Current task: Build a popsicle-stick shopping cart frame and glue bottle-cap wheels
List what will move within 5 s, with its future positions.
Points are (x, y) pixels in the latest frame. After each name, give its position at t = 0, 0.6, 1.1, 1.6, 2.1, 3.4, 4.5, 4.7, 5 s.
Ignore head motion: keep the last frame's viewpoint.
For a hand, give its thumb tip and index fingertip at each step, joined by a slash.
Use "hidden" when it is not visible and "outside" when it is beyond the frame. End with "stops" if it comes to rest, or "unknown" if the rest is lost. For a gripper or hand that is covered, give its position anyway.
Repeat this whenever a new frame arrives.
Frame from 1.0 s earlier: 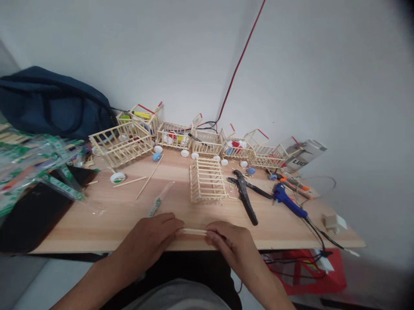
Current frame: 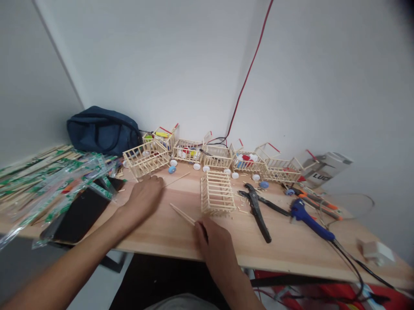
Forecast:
pair of short wooden sticks: (184, 215) (184, 210) (198, 219) stops
long wooden stick: (175, 180) (175, 169) (192, 181) (225, 212) (225, 206) (225, 215) (223, 206) stops
left hand: (154, 188)/(159, 191) (158, 178)/(163, 177) (176, 187)/(180, 186) (204, 208)/(205, 209) (202, 205)/(203, 205) (203, 215)/(205, 217) (205, 205)/(206, 207) stops
right hand: (200, 224)/(197, 233) (194, 224)/(192, 223) (240, 235)/(235, 229) (250, 217)/(243, 216) (250, 209)/(244, 210) (244, 232)/(243, 249) (244, 211)/(240, 209) stops

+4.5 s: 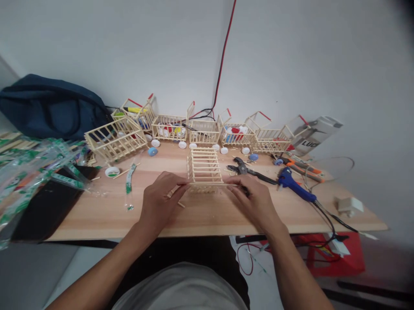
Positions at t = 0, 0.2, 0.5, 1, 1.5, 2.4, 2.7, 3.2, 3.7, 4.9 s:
long wooden stick: (208, 183) (206, 184) (207, 184) (206, 183) (210, 184) (209, 184) (209, 184) (209, 184) (209, 184) (220, 168)
left hand: (186, 184)/(188, 187) (185, 185)/(187, 187) (184, 186)/(187, 187) (184, 186)/(187, 187) (185, 185)/(187, 187) (181, 187)/(183, 183) (182, 186)/(184, 187) (181, 186)/(183, 188) (181, 186)/(183, 188) (105, 142)/(106, 132)
right hand: (229, 186)/(226, 184) (230, 185)/(227, 185) (230, 185)/(227, 185) (230, 185)/(227, 186) (236, 184)/(232, 185) (234, 185)/(231, 187) (234, 185)/(231, 186) (234, 185)/(231, 186) (235, 184)/(231, 186) (243, 179)/(240, 179)

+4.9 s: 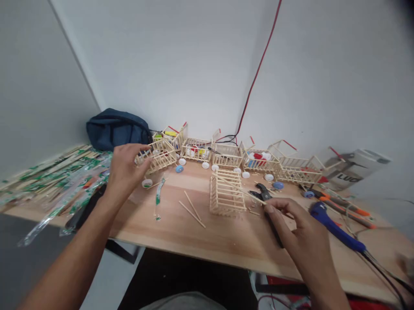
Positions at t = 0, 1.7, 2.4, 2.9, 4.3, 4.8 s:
long wooden stick: (246, 192) (186, 183) (185, 183) (191, 183) (204, 204) (209, 218)
left hand: (152, 159)/(154, 151) (127, 178)/(127, 175) (128, 178)/(128, 176) unknown
right hand: (270, 207)/(266, 207) (185, 193)/(183, 201) (184, 194)/(181, 201) (190, 194)/(187, 202) (204, 205)/(205, 213) (210, 219)/(208, 225)

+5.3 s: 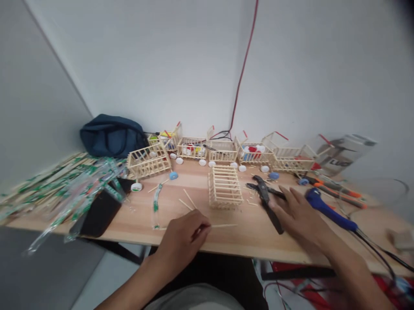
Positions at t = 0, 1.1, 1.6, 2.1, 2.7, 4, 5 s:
long wooden stick: (210, 226) (208, 202) (235, 203) (231, 212) hidden (255, 194) (249, 189)
black cutting pliers: (265, 195) hidden (259, 236) (255, 233) (255, 235) (282, 210) (272, 204)
left hand: (204, 227)/(207, 230) (209, 205)/(210, 208) (234, 204)/(235, 207) (239, 211)/(244, 216) (237, 212)/(245, 217) (240, 200)/(242, 206) (237, 192)/(237, 197)

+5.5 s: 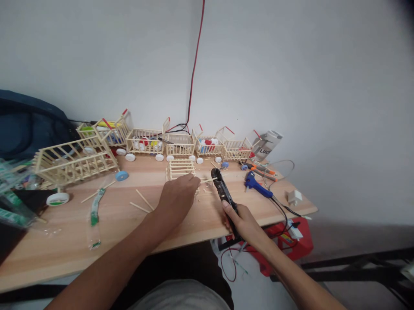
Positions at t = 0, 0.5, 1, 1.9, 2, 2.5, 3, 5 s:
long wooden stick: (205, 181) (201, 179) (195, 185) (184, 191) (184, 191) (184, 190) (186, 189) (192, 227)
black cutting pliers: (223, 192) (225, 188) (227, 166) (215, 164) (215, 164) (216, 164) (223, 164) (225, 193)
left hand: (192, 187)/(193, 191) (190, 183)/(192, 187) (183, 184)/(187, 187) (164, 192)/(168, 188) stops
right hand: (223, 201)/(226, 223) (226, 195)/(232, 217) (214, 183)/(214, 189) (203, 186)/(205, 185) (203, 185)/(205, 185) (204, 185)/(205, 184) (213, 180)/(213, 185) (192, 228)/(189, 236)

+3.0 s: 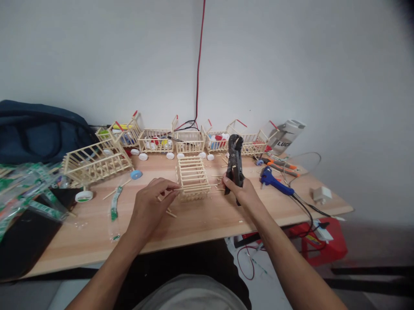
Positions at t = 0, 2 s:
long wooden stick: (196, 187) (203, 226)
black cutting pliers: (235, 159) (237, 191)
right hand: (224, 177)/(224, 182) (203, 226)/(201, 235)

